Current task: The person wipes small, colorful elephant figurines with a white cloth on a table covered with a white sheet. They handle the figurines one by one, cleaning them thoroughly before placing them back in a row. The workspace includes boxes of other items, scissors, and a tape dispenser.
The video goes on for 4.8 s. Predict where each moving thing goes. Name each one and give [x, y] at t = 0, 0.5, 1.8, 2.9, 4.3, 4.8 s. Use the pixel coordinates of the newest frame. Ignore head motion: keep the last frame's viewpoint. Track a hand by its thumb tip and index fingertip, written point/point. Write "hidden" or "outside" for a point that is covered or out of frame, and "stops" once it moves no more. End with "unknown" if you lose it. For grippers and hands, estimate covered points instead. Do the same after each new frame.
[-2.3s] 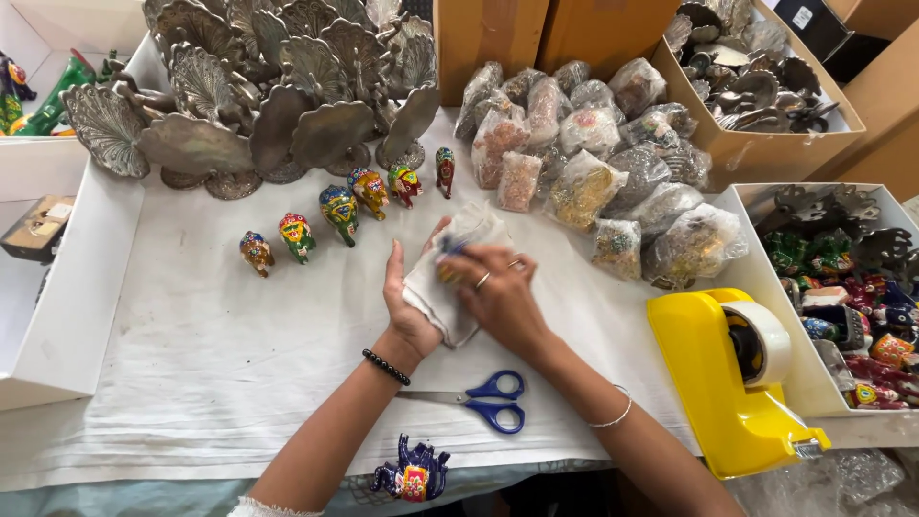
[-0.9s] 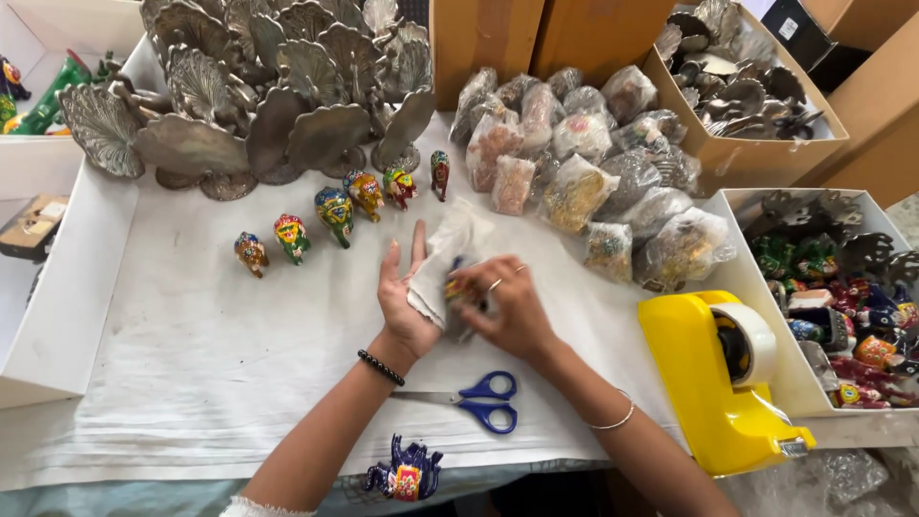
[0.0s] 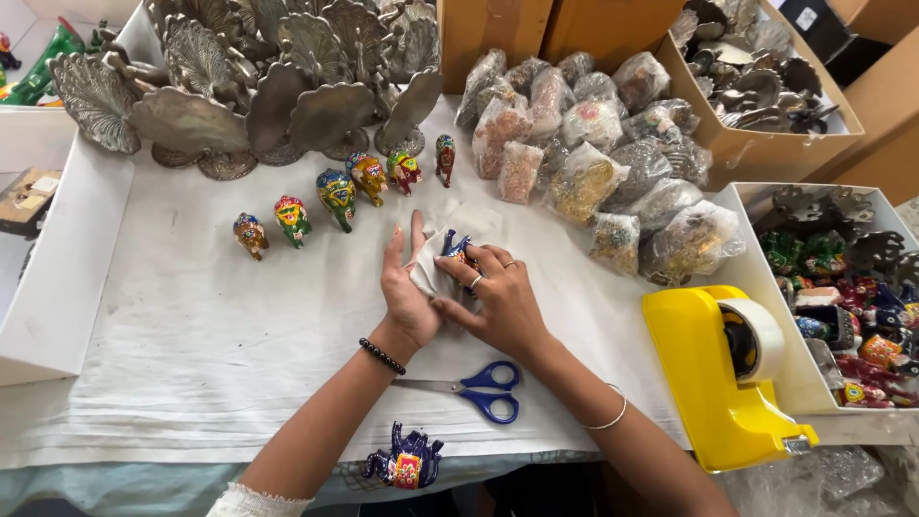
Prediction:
dark blue painted elephant figurine: [457, 253] [425, 287] [480, 247] [433, 284] [437, 279] [467, 244]
white wiping cloth: [439, 258] [424, 252] [441, 280] [443, 257] [452, 257] [448, 273]
left hand: [392, 230]/[427, 208] [387, 243]/[439, 231] [409, 220]/[472, 214] [409, 218]/[461, 219] [417, 223]/[471, 228] [419, 222]/[475, 229]
right hand: [439, 304]/[441, 261] [422, 337]/[415, 313] [471, 269]/[473, 238] [448, 308]/[439, 290] [445, 305]/[437, 291] [464, 272]/[457, 253]

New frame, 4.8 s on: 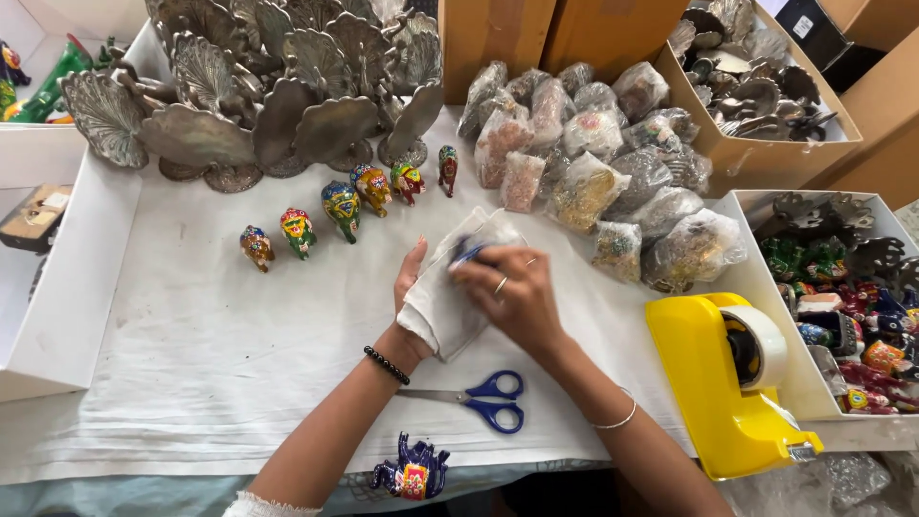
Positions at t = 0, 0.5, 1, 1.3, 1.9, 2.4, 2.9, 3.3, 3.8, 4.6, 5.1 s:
dark blue painted elephant figurine: [467, 261] [481, 255] [486, 256] [442, 290] [476, 260] [470, 267] [454, 269] [460, 271] [443, 294] [479, 268] [475, 268]
white wiping cloth: [449, 290] [451, 288] [450, 289] [458, 270] [452, 287] [455, 298] [451, 294] [455, 294] [467, 271] [459, 295] [458, 297]
left hand: [420, 240]/[475, 246] [419, 240]/[477, 246] [415, 238]/[476, 241] [417, 236]/[481, 246] [419, 237]/[472, 220] [423, 241]/[468, 222] [395, 241]/[451, 221] [414, 238]/[470, 222] stops
right hand: [464, 290]/[458, 271] [477, 284]/[467, 270] [484, 278]/[481, 255] [450, 319]/[440, 304] [473, 287]/[471, 258] [487, 264]/[481, 243] [470, 299]/[461, 269] [473, 304]/[454, 268] [459, 331]/[438, 288] [469, 298]/[487, 262] [467, 295]/[484, 260]

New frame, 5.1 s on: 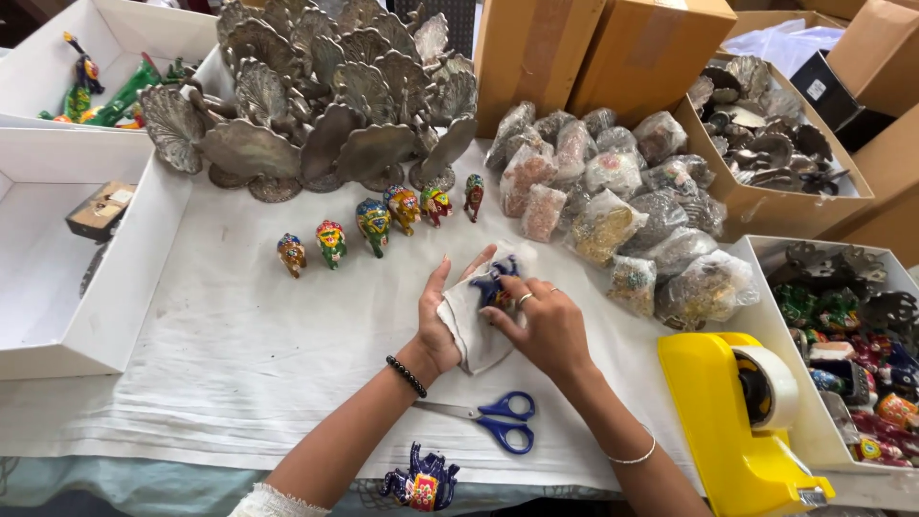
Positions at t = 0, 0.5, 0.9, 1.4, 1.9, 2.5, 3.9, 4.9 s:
dark blue painted elephant figurine: [497, 287] [499, 295] [466, 332] [469, 318] [497, 292] [493, 300] [498, 285] [516, 277]
white wiping cloth: [478, 313] [486, 315] [488, 292] [485, 296] [485, 313] stops
right hand: [487, 312]/[505, 281] [493, 307]/[510, 297] [475, 355]/[467, 320] [484, 334]/[479, 309] [494, 308]/[514, 300] [490, 315]/[511, 304] [492, 309]/[512, 296] [512, 290]/[535, 276]

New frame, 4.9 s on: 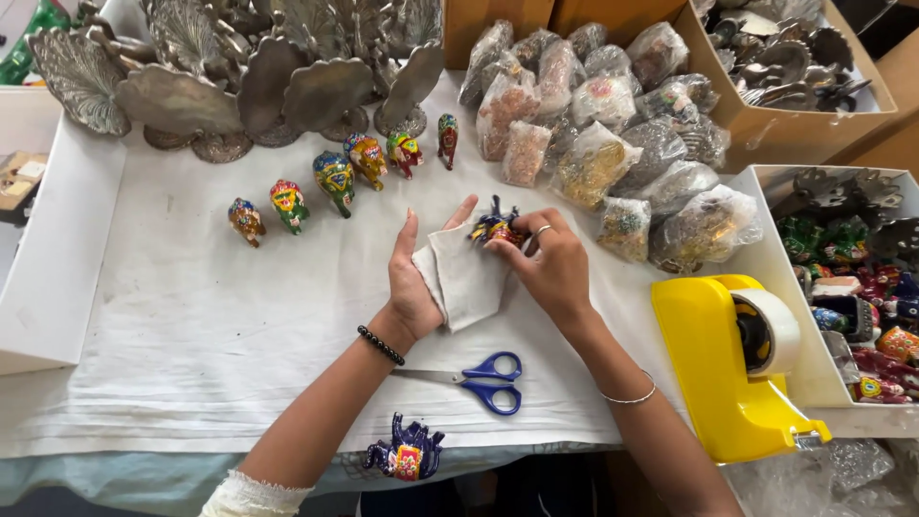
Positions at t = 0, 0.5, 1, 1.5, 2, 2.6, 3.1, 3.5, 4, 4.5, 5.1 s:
dark blue painted elephant figurine: [495, 230] [501, 227] [484, 248] [467, 271] [464, 262] [461, 268] [448, 291] [484, 245] [492, 242] [459, 277] [461, 259]
white wiping cloth: [465, 276] [467, 276] [463, 281] [460, 271] [468, 308] [469, 291] [473, 267] [464, 292] [456, 276] [461, 260] [492, 278]
left hand: [407, 207]/[478, 194] [409, 209]/[479, 199] [410, 210]/[477, 198] [405, 210]/[473, 194] [447, 221]/[501, 216] [437, 217]/[494, 207] [419, 212]/[481, 199] [420, 217]/[491, 201] [385, 210]/[459, 187] [396, 214]/[454, 193] [464, 238]/[469, 205]
right hand: [492, 245]/[517, 228] [492, 241]/[519, 230] [474, 266]/[506, 251] [467, 293]/[489, 265] [459, 289]/[488, 260] [461, 293]/[483, 265] [455, 311]/[464, 279] [476, 272]/[502, 231] [485, 260]/[508, 221] [456, 306]/[466, 257] [510, 244]/[503, 243]

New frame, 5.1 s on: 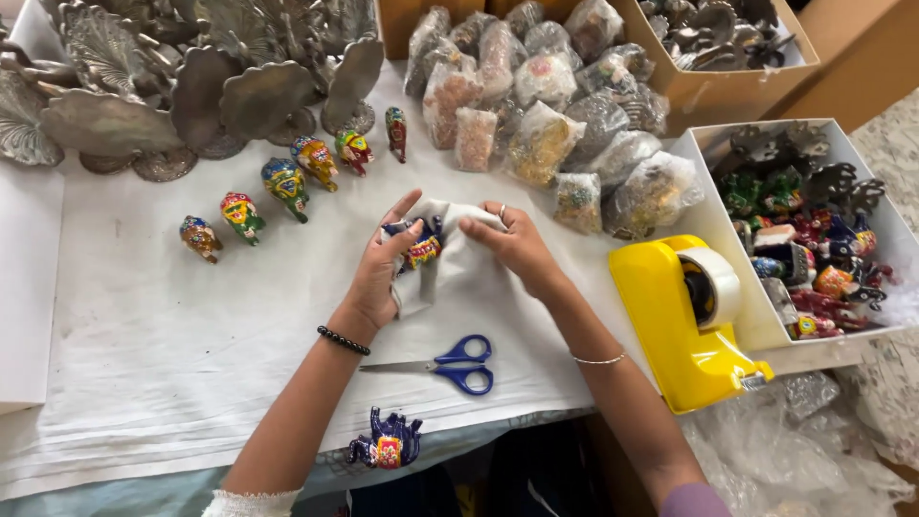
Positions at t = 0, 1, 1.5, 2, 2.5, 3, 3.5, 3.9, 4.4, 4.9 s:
dark blue painted elephant figurine: [418, 246] [389, 253] [413, 249] hidden hidden hidden [407, 275] [419, 277] hidden hidden
white wiping cloth: [451, 260] [403, 230] [445, 229] [416, 249] [394, 282] [401, 283] [423, 257] [426, 247] [406, 248] [392, 273]
left hand: [416, 225]/[420, 192] [369, 208]/[423, 199] [391, 213]/[420, 209] [403, 222]/[443, 214] [386, 218]/[441, 204] [369, 216]/[423, 200] [400, 221]/[433, 213] [408, 229]/[443, 223] [397, 232]/[424, 225] [384, 219]/[419, 205]
right hand: [464, 225]/[460, 225] [415, 279]/[408, 252] [466, 223]/[465, 208] [416, 239]/[425, 181] [368, 240]/[357, 198] [370, 255]/[349, 210] [405, 221]/[418, 158] [411, 209]/[423, 144] [397, 228]/[409, 160] [378, 275]/[361, 218]

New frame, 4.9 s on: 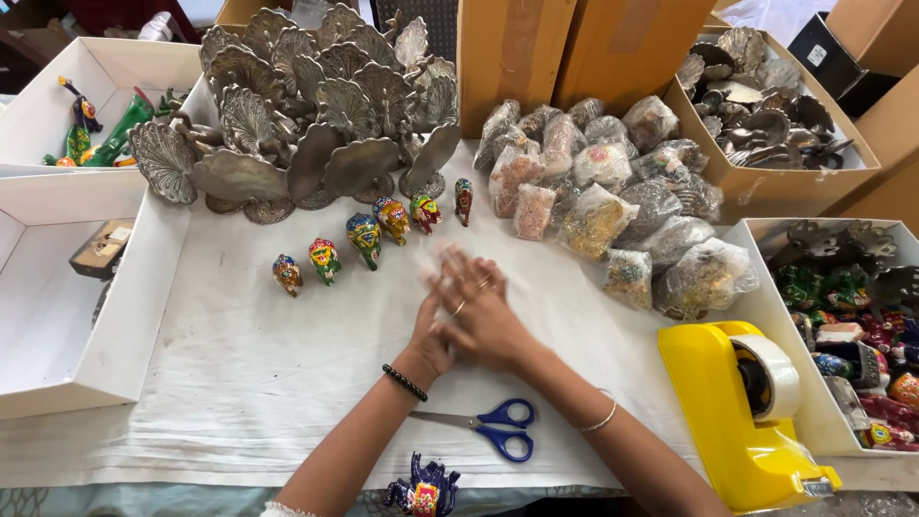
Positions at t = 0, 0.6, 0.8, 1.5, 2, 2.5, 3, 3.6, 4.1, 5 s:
dark blue painted elephant figurine: hidden hidden [438, 303] [514, 355] [530, 355] hidden hidden [477, 304] [480, 311] [465, 293]
white wiping cloth: [445, 325] [442, 330] [458, 321] [513, 289] [574, 261] [485, 322] [477, 321] [501, 312] [502, 310] [493, 294]
left hand: [443, 275]/[476, 266] [430, 270]/[476, 255] [433, 265]/[469, 253] [480, 280]/[504, 268] [537, 364]/[537, 333] [474, 339]/[475, 302] [454, 302]/[464, 275] [492, 323]/[484, 289] [487, 327]/[487, 300] [476, 299]/[468, 271]
right hand: [434, 324]/[426, 271] [424, 345]/[410, 287] [442, 320]/[435, 267] [557, 244]/[532, 234] [628, 232]/[613, 211] [480, 313]/[450, 300] [468, 287]/[471, 274] [500, 256]/[503, 295] [503, 258]/[506, 298] [485, 273]/[489, 277]

